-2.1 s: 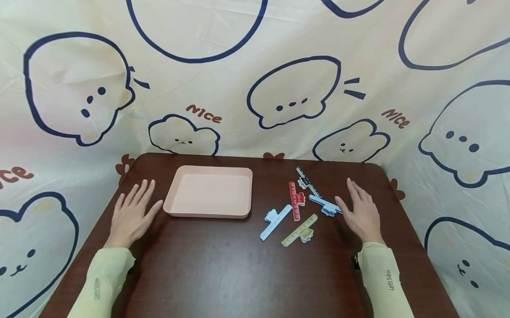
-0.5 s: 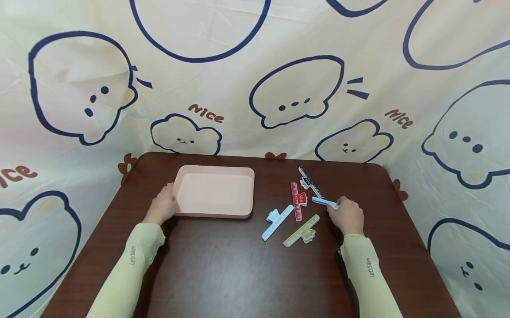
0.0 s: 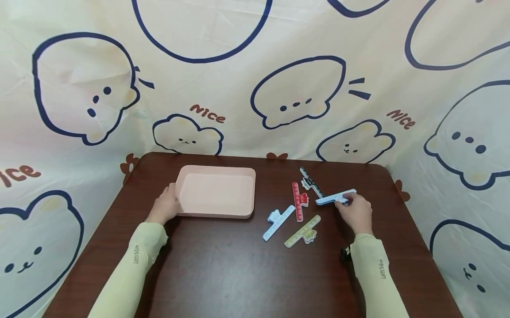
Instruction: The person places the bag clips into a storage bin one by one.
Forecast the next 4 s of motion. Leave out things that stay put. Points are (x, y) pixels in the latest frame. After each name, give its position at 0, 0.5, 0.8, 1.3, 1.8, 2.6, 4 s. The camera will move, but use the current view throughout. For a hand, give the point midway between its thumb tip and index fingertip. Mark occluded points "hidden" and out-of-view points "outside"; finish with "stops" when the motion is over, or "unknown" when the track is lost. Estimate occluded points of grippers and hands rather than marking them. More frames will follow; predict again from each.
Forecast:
light blue bag clip: (336, 198) (325, 190) (313, 188) (289, 182) (266, 181) (230, 178) (206, 191)
right hand: (336, 198) (326, 193) (315, 190) (291, 183) (267, 179) (229, 176) (204, 188)

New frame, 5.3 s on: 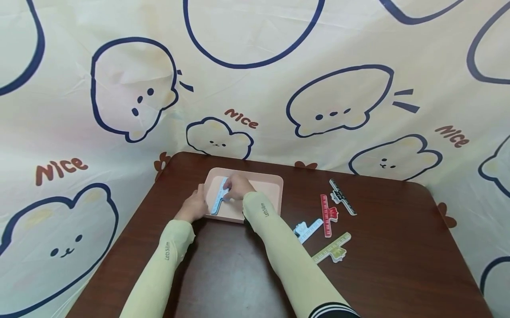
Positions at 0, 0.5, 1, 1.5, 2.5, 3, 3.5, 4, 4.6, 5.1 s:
right hand: (218, 194) (217, 194) (216, 194) (217, 192) (280, 180) (324, 185) (331, 194) (330, 195) (338, 198) (343, 200)

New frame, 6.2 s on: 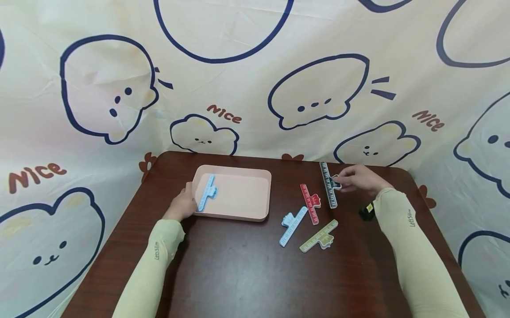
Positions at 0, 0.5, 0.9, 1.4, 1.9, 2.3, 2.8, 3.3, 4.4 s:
black bag clip: (329, 185) (318, 183) (306, 178) (292, 176) (269, 176) (258, 178) (243, 180) (233, 184) (228, 191)
right hand: (330, 181) (320, 178) (309, 176) (295, 175) (273, 175) (261, 176) (246, 178) (236, 181) (231, 187)

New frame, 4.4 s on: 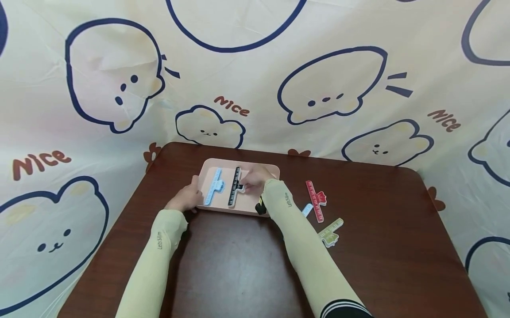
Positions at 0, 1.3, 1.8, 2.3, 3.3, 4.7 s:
black bag clip: (235, 186) (229, 189) (224, 188) stops
right hand: (236, 181) (231, 185) (228, 185) (225, 185) (225, 183) (318, 184)

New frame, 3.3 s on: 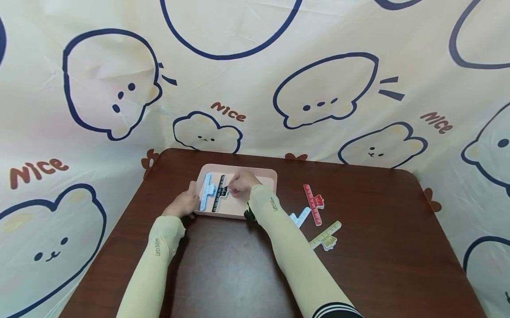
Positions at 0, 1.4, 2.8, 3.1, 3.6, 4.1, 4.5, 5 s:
red bag clip: (314, 204) (314, 204) (318, 201) (317, 195) (313, 192) (306, 189) (298, 188) (285, 187)
right hand: (223, 187) (315, 187) (317, 197) (318, 193) (315, 190) (309, 187) (302, 186) (288, 184)

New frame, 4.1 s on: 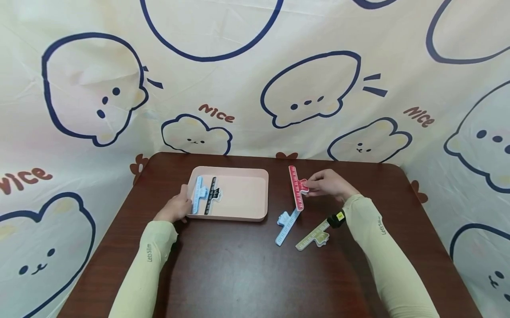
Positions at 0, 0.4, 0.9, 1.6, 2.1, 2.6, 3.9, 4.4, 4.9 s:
red bag clip: (297, 187) (289, 186) (276, 186) (251, 182) (236, 185) (231, 188) (227, 194) stops
right hand: (300, 185) (292, 184) (279, 183) (252, 181) (237, 183) (232, 186) (229, 192) stops

